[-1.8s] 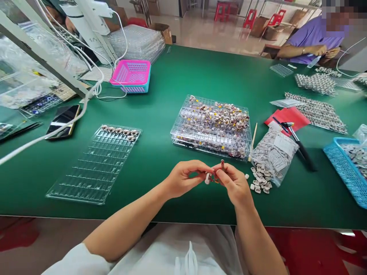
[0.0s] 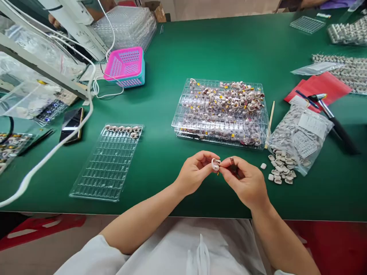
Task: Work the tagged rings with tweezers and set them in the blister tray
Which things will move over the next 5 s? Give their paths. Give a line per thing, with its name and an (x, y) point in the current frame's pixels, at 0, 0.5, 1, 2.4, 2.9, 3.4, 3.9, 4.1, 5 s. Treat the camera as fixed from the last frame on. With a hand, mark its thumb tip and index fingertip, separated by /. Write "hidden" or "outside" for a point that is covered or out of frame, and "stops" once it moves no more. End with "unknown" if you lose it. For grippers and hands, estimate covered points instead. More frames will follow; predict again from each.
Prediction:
metal tweezers: (233, 167) (233, 172) (230, 166) (228, 161) (227, 162) (227, 163) (229, 167) (229, 172) hidden

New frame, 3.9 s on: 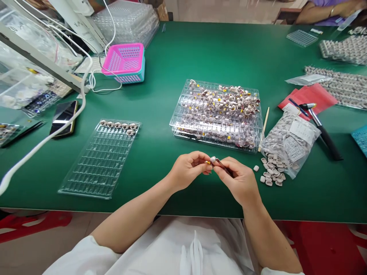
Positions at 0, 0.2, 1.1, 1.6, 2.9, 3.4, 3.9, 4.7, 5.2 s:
white ring with yellow tag: (213, 160) (212, 162) (215, 162) (208, 167) (202, 157) stops
metal tweezers: (225, 168) (224, 172) hidden hidden (256, 166) (238, 169) (238, 169) (237, 169) (236, 166)
left hand: (214, 166)/(211, 163) (215, 166)/(210, 163) (209, 164)/(213, 159) (208, 166)/(210, 168) (205, 158)/(207, 156) stops
right hand: (216, 168)/(213, 169) (217, 170)/(211, 169) (221, 173)/(214, 170) (217, 173)/(207, 170) (262, 163)/(241, 160) (233, 170)/(231, 166) (233, 170)/(231, 165) stops

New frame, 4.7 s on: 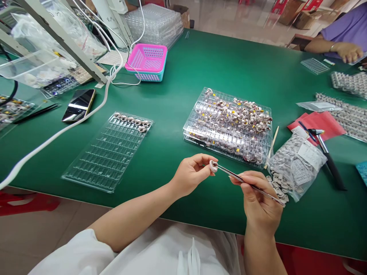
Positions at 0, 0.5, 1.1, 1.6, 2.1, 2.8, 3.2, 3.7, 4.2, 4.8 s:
white ring with yellow tag: (213, 167) (213, 167) (213, 167) (213, 168) (215, 172) (215, 174) (217, 173) (222, 179) (224, 181) (224, 181)
metal tweezers: (250, 186) (249, 182) (249, 182) (248, 182) (250, 184) (251, 183) (238, 179) stops
left hand: (217, 168)/(217, 164) (217, 168)/(217, 164) (217, 168)/(217, 164) (218, 170)/(218, 166) (216, 171)/(219, 168) (215, 173)/(219, 175) (220, 173)/(220, 173) (225, 181)/(228, 172) (224, 182)/(229, 174) (222, 182)/(229, 175)
right hand: (245, 184)/(244, 180) (244, 182)/(243, 179) (246, 182)/(244, 178) (245, 182)/(243, 178) (246, 184)/(245, 180) (249, 184)/(247, 182) (234, 180)/(226, 179) (226, 180)/(226, 181) stops

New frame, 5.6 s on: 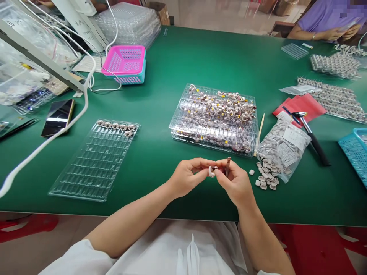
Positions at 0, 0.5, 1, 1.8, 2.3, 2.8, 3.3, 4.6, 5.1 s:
white ring with yellow tag: (212, 171) (207, 164) (208, 167) (209, 167) (208, 167) (211, 168) (213, 168) (207, 171) (207, 172)
metal tweezers: (228, 168) (225, 171) (226, 169) (224, 169) (222, 173) (223, 172) (220, 174) (224, 185) (223, 184)
left hand: (212, 170)/(216, 165) (210, 163)/(209, 161) (208, 168)/(209, 163) (210, 166)/(210, 161) (209, 167)/(211, 160) (209, 169)/(213, 163) (210, 171)/(214, 163) (211, 171)/(211, 167) (210, 172)/(211, 168)

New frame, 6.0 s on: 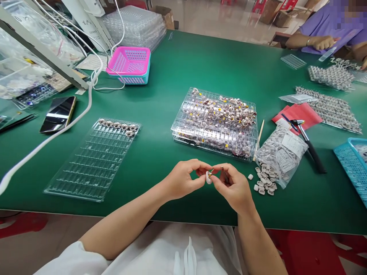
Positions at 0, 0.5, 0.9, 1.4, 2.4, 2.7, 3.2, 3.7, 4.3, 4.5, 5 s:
white ring with yellow tag: (209, 177) (213, 176) (210, 171) (204, 165) (210, 170) (212, 172) (210, 171) (207, 172) (205, 169) (206, 170) (209, 173)
metal tweezers: (227, 180) (225, 173) (224, 173) (220, 185) (266, 185) (277, 185) (259, 173) (223, 177) (228, 178) (230, 180) (229, 177)
left hand: (207, 178)/(213, 172) (212, 175)/(214, 171) (212, 173)/(212, 170) (207, 165)/(207, 165) (212, 170)/(210, 171) (215, 175)/(213, 174) (213, 172)/(211, 172) (212, 173)/(211, 170) (209, 169)/(209, 169) (210, 170)/(209, 170) (212, 173)/(211, 169)
right hand: (213, 177)/(213, 173) (214, 175)/(215, 177) (212, 174)/(213, 173) (213, 178)/(208, 166) (231, 182)/(226, 179) (272, 180)/(267, 178) (259, 173)/(257, 175) (216, 175)/(215, 174) (217, 177)/(217, 174) (217, 180)/(217, 176) (216, 178)/(215, 173)

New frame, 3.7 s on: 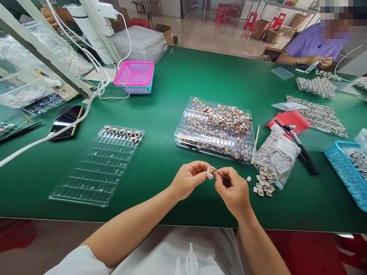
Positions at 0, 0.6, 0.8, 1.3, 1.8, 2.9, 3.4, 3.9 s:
white ring with yellow tag: (210, 173) (208, 171) (209, 172) (211, 174) (213, 175) (217, 176) stops
left hand: (215, 174)/(213, 172) (212, 171)/(212, 171) (213, 172)/(212, 172) (214, 174)/(213, 171) (212, 175)/(215, 172) (214, 178)/(220, 172) stops

